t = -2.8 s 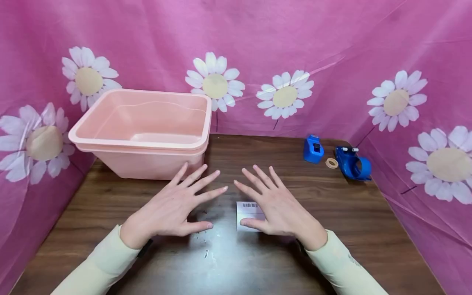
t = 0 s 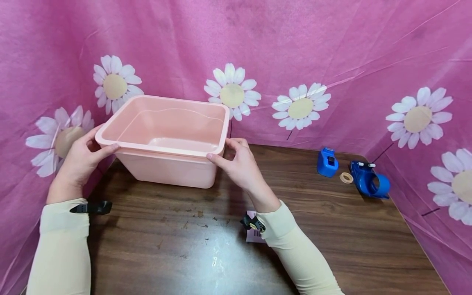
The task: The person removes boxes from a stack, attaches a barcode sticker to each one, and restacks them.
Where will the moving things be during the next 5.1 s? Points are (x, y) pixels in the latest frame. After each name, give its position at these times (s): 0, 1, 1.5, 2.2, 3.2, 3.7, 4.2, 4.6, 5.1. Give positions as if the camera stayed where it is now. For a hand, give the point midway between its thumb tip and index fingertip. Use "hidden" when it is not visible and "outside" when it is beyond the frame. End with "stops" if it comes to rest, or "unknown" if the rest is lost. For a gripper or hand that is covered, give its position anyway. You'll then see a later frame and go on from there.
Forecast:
pink plastic bin: (166, 133) (168, 131) (167, 132) (169, 130) (163, 116) (158, 109) (153, 103) (152, 98) (162, 95)
left hand: (117, 134) (117, 133) (116, 132) (117, 130) (107, 118) (95, 108) (84, 93) (78, 82) (79, 78)
right hand: (218, 148) (219, 146) (220, 145) (222, 142) (221, 131) (218, 121) (219, 108) (221, 96) (238, 91)

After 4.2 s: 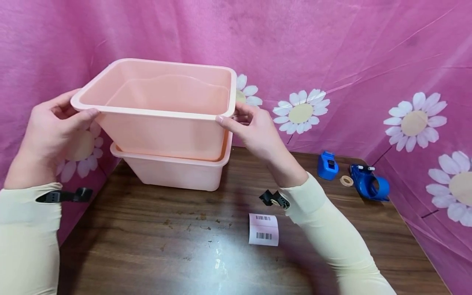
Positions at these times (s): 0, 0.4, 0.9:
pink plastic bin: (161, 108) (161, 103) (170, 100)
left hand: (94, 99) (90, 88) (92, 85)
right hand: (223, 112) (225, 101) (242, 96)

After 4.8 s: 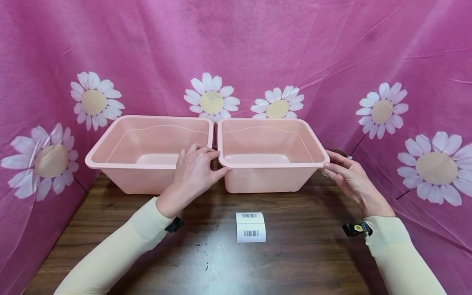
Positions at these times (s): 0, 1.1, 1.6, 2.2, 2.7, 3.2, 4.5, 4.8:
barcode label backing sheet: (251, 228) (251, 228) (251, 228) (251, 228) (251, 228) (250, 227) (234, 191) (226, 167)
white barcode sticker: (249, 216) (249, 216) (249, 216) (249, 216) (249, 216) (249, 216) (236, 177) (227, 152)
left hand: (230, 161) (211, 168) (193, 199) (229, 232) (238, 232) (242, 231) (223, 190) (212, 167)
right hand: (332, 159) (332, 162) (328, 178) (282, 214) (270, 222) (267, 227) (255, 191) (250, 167)

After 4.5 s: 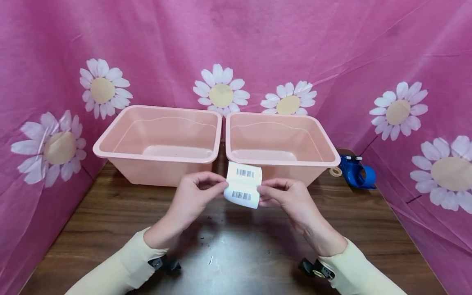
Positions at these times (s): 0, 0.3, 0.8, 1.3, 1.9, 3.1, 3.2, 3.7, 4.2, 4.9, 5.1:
barcode label backing sheet: (243, 188) (236, 162) (232, 160) (232, 160) (230, 158) (225, 169) (225, 170) (229, 170) (233, 180) (227, 168) (224, 163)
white barcode sticker: (245, 173) (238, 147) (233, 145) (233, 146) (232, 145) (230, 164) (229, 165) (233, 165) (237, 167) (252, 155) (256, 149)
left hand: (231, 185) (220, 162) (216, 167) (216, 166) (217, 165) (234, 188) (233, 188) (232, 188) (227, 185) (215, 170) (210, 166)
right hand: (263, 188) (259, 163) (256, 161) (257, 161) (262, 158) (237, 181) (237, 182) (241, 182) (251, 177) (275, 156) (281, 150)

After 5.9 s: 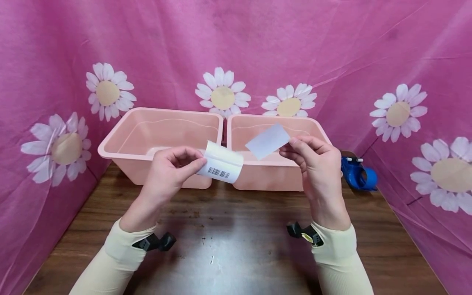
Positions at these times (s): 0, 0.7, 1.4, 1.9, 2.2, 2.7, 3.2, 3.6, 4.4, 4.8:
barcode label backing sheet: (221, 163) (236, 225) (233, 235) stops
white barcode sticker: (267, 142) (275, 139) (274, 140) (271, 141) (255, 146) (239, 153) (239, 152) (245, 152) stops
left hand: (208, 162) (234, 222) (225, 231) (226, 210) (243, 175) (244, 159) (242, 159) (238, 158) (231, 157) (230, 153)
right hand: (296, 137) (304, 136) (303, 137) (298, 139) (279, 146) (254, 158) (243, 166) (244, 164) (262, 153) (264, 155)

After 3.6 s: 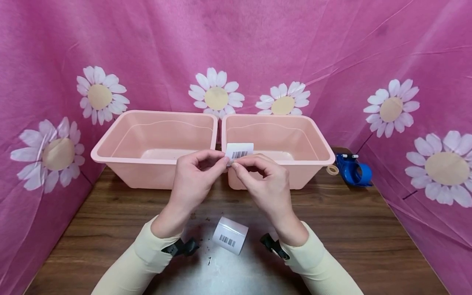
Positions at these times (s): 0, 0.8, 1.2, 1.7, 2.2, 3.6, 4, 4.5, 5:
white barcode sticker: (239, 152) (236, 152) (237, 152) (235, 154) (226, 155) (155, 174) (156, 173) (156, 173) (159, 171)
left hand: (232, 159) (225, 158) (223, 153) (223, 153) (214, 156) (153, 181) stops
right hand: (238, 164) (256, 152) (258, 154) (256, 154) (244, 160) (167, 188) (167, 187) (169, 184) (171, 182)

